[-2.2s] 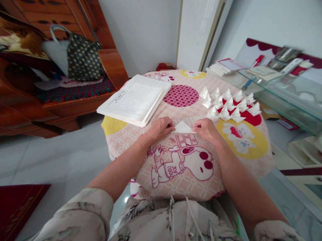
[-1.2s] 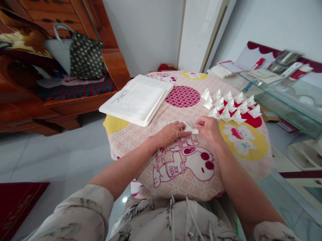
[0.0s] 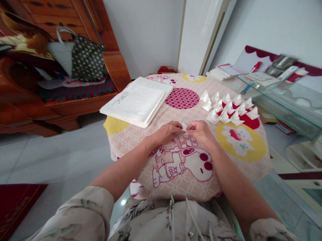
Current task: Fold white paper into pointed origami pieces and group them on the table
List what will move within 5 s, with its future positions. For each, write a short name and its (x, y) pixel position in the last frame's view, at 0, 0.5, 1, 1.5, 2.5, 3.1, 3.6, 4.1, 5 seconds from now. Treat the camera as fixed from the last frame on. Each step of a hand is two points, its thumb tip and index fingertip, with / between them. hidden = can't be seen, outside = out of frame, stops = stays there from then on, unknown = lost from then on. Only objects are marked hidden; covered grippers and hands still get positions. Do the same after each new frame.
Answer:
folded white paper: (184, 127) (183, 128) (182, 129) (183, 128) (189, 123) (189, 121) (186, 130) stops
left hand: (173, 132)/(186, 134) (179, 132)/(182, 129) (172, 132)/(181, 129) (169, 128)/(176, 124) (178, 128)/(183, 128) (180, 128)/(181, 126) (187, 126)/(184, 125) (186, 125)/(182, 128) (184, 124)/(181, 129)
right hand: (189, 131)/(187, 132) (187, 133)/(184, 133) (187, 133)/(185, 133) (200, 129)/(198, 131) (198, 118)/(194, 124) (191, 128)/(191, 126) (187, 128)/(187, 132) (187, 129)/(187, 135) (188, 129)/(186, 132)

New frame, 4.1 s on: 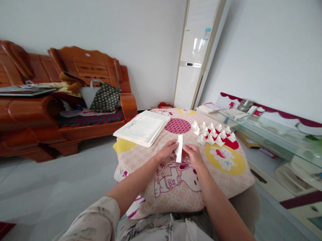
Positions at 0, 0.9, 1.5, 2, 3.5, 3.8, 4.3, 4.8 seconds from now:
folded white paper: (180, 149) (180, 149) (183, 147) (181, 149) (180, 154) stops
left hand: (181, 144)/(178, 147) (180, 143)/(177, 148) (178, 146)/(182, 144) (181, 143)/(185, 143) (184, 147)/(181, 149) (183, 146)/(182, 144) stops

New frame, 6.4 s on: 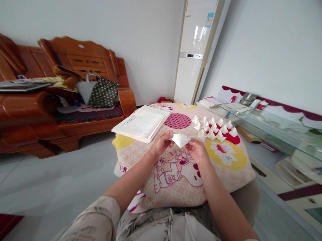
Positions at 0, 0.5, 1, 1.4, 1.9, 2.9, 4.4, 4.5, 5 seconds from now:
folded white paper: (181, 140) (175, 139) (180, 144) (180, 144) (181, 145) (181, 145) (179, 148) (179, 145) (175, 142)
left hand: (174, 135)/(172, 139) (181, 142)/(179, 139) (182, 143)/(180, 138) (182, 141)/(178, 139) (183, 143)/(180, 142) (181, 139)/(180, 141) (181, 139)/(177, 143) (179, 135)/(177, 139) (176, 136)/(178, 136)
right hand: (188, 142)/(189, 143) (181, 144)/(178, 137) (185, 142)/(184, 141) (183, 140)/(183, 141) (181, 141)/(184, 144) (184, 142)/(185, 144) (182, 142)/(183, 146) (182, 141)/(183, 144) (177, 150)/(175, 152)

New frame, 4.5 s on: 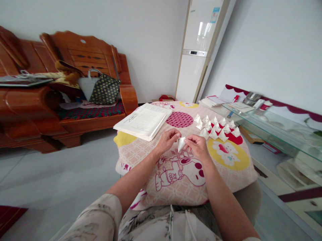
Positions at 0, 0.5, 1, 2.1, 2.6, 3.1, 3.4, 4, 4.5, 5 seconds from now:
folded white paper: (181, 144) (177, 140) (177, 142) (181, 146) (181, 148) (180, 141) (180, 142) (179, 141) (178, 148) (178, 152)
left hand: (181, 134)/(179, 138) (178, 134)/(180, 135) (178, 138)/(178, 138) (182, 139)/(182, 141) (185, 140)/(181, 142) (181, 134)/(178, 138) (181, 134)/(178, 138) (179, 134)/(177, 137) (183, 143)/(180, 146) (184, 147)/(182, 150)
right hand: (184, 140)/(185, 143) (179, 149)/(177, 151) (182, 144)/(181, 146) (185, 142)/(185, 145) (185, 142)/(185, 146) (184, 141)/(186, 142) (183, 141)/(185, 146) (188, 139)/(187, 143) (186, 150)/(186, 156) (187, 157)/(187, 160)

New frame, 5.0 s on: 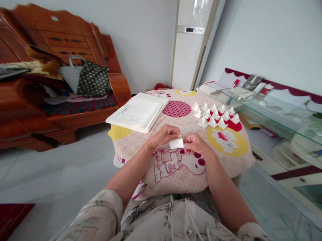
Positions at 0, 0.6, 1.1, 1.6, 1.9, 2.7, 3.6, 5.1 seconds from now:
folded white paper: (176, 143) (177, 143) (174, 137) (174, 140) (175, 135) (175, 135) (180, 139) (185, 134)
left hand: (182, 137)/(180, 141) (183, 136)/(180, 140) (178, 130)/(175, 133) (179, 133)/(175, 136) (176, 127)/(174, 130) (177, 127)/(174, 130) (181, 133)/(179, 137) (186, 137)/(181, 141)
right hand: (185, 148)/(185, 150) (185, 145)/(184, 146) (182, 141)/(182, 140) (181, 144)/(183, 144) (180, 137)/(180, 140) (181, 135)/(180, 140) (183, 135)/(184, 139) (189, 130)/(190, 134)

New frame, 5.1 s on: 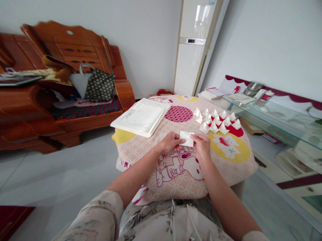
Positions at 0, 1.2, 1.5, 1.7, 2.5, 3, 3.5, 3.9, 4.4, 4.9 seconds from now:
folded white paper: (187, 139) (187, 137) (188, 137) (189, 136) (182, 139) (188, 142) (187, 144) stops
left hand: (188, 141)/(183, 145) (186, 144)/(183, 146) (186, 144)/(183, 145) (187, 142)/(184, 145) (177, 132)/(179, 129) (185, 148)/(188, 149) (184, 147)/(186, 150) (182, 144)/(182, 148) (182, 144)/(181, 146) (184, 145)/(184, 148)
right hand: (191, 135)/(192, 139) (192, 133)/(192, 138) (194, 133)/(193, 138) (194, 133)/(193, 137) (185, 145)/(187, 148) (185, 149)/(186, 152) (189, 149)/(188, 151) (190, 145)/(191, 149) stops

